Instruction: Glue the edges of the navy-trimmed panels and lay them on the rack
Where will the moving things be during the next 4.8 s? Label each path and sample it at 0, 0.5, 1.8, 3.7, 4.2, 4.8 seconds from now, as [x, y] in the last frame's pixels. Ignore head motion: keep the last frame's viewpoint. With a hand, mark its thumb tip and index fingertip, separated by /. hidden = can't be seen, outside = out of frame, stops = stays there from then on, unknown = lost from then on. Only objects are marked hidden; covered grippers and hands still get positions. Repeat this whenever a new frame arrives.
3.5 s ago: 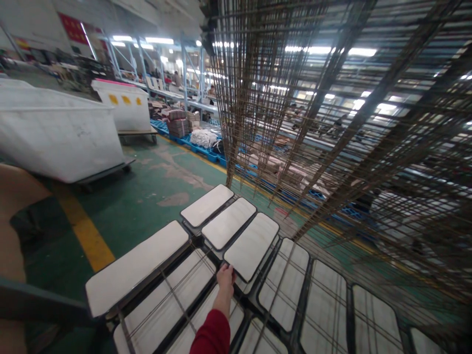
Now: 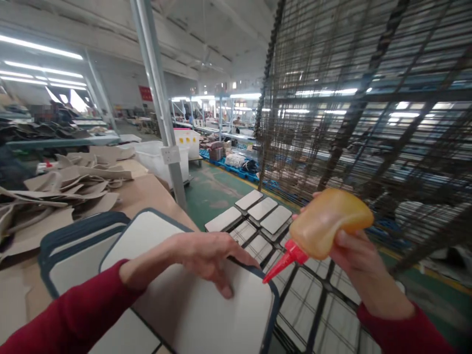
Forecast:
navy-trimmed white panel: [193, 290] [206, 302] [201, 304] [205, 279] [216, 275] [211, 281]
amber glue bottle with red nozzle: [326, 224] [346, 235] [356, 247] hidden [342, 250] [329, 248]
left hand: [233, 313]/[264, 278] [261, 345]/[294, 303] [242, 288]/[263, 260] [228, 229]/[238, 220] [226, 229]/[233, 219] [220, 226]/[226, 217]
right hand: [338, 229]/[324, 199] [362, 242]/[336, 209] [355, 251]/[360, 245] unknown

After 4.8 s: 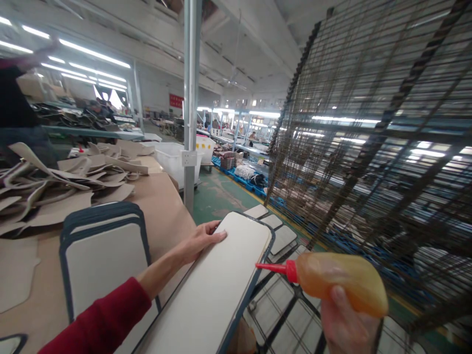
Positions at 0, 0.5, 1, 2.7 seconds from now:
navy-trimmed white panel: [209, 290] [198, 286] [193, 283] [197, 310]
amber glue bottle with red nozzle: [337, 280] [361, 256] [350, 265] [319, 271]
left hand: [228, 235]/[233, 227] [216, 237]/[226, 221] [212, 237]/[223, 222] [219, 234]/[218, 236]
right hand: [331, 283]/[345, 271] [361, 257]/[374, 240] [343, 263]/[354, 252] [317, 272]/[332, 250]

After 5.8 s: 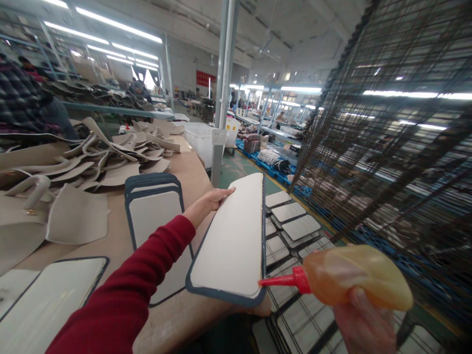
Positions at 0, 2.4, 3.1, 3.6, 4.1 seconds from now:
navy-trimmed white panel: [235, 236] [310, 230] [269, 229] [264, 242] [263, 246]
amber glue bottle with red nozzle: [353, 278] [332, 258] [344, 291] [456, 271] [461, 288]
left hand: [238, 190]/[238, 195] [239, 224]/[242, 226] [293, 211]/[289, 212] [292, 227]/[293, 232] [291, 230]/[291, 230]
right hand: [345, 284]/[354, 265] [341, 259]/[330, 252] [363, 290]/[345, 277] [459, 274]/outside [459, 292]/outside

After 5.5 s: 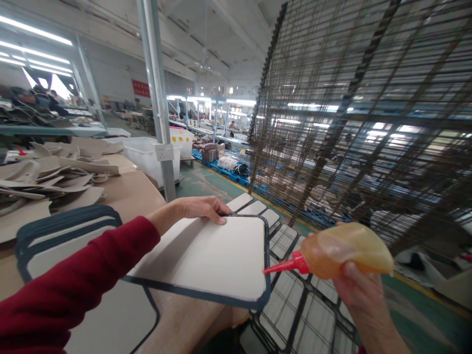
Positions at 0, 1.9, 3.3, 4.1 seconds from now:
amber glue bottle with red nozzle: hidden [339, 259] [308, 245] [296, 251]
left hand: [228, 227]/[238, 229] [220, 215]/[228, 214] [221, 215]/[223, 217] [222, 213]/[222, 214]

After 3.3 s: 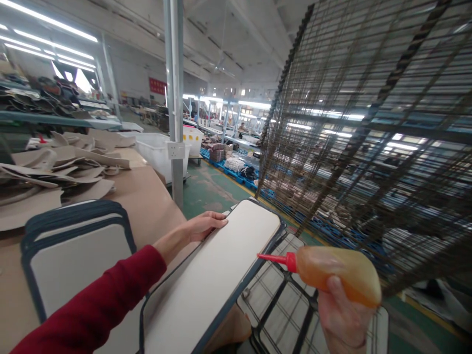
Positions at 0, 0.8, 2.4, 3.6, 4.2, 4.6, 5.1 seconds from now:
navy-trimmed white panel: [215, 270] [215, 275] [219, 244] [247, 272] [249, 269] [242, 255] [236, 244]
amber glue bottle with red nozzle: [334, 272] [320, 277] [299, 301] [298, 307] [306, 301] [291, 282] [276, 264]
left hand: [233, 225]/[234, 226] [233, 222]/[233, 222] [223, 205]/[220, 203] [252, 231]/[253, 224] [256, 230]/[260, 223] [250, 221]/[254, 215] [244, 217]/[248, 213]
right hand: [331, 272]/[337, 258] [317, 277]/[324, 262] [300, 303]/[304, 276] [304, 305]/[320, 284] [306, 301]/[327, 282] unknown

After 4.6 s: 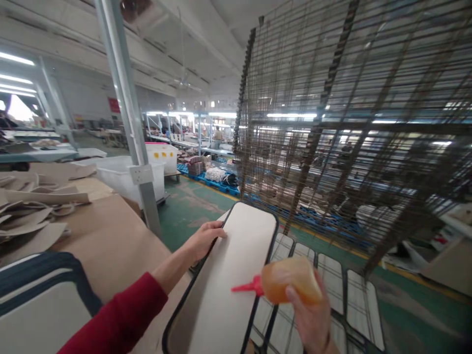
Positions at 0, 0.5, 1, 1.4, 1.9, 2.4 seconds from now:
navy-trimmed white panel: [225, 278] [218, 266] [221, 265] [225, 265] [232, 273] [244, 272]
amber glue bottle with red nozzle: [279, 293] [262, 276] [272, 298] [386, 279] [386, 272] [333, 310]
left hand: [228, 238]/[233, 230] [222, 234]/[227, 228] [224, 231]/[227, 226] [229, 236]/[236, 230] [234, 240]/[243, 231] [245, 235]/[244, 228]

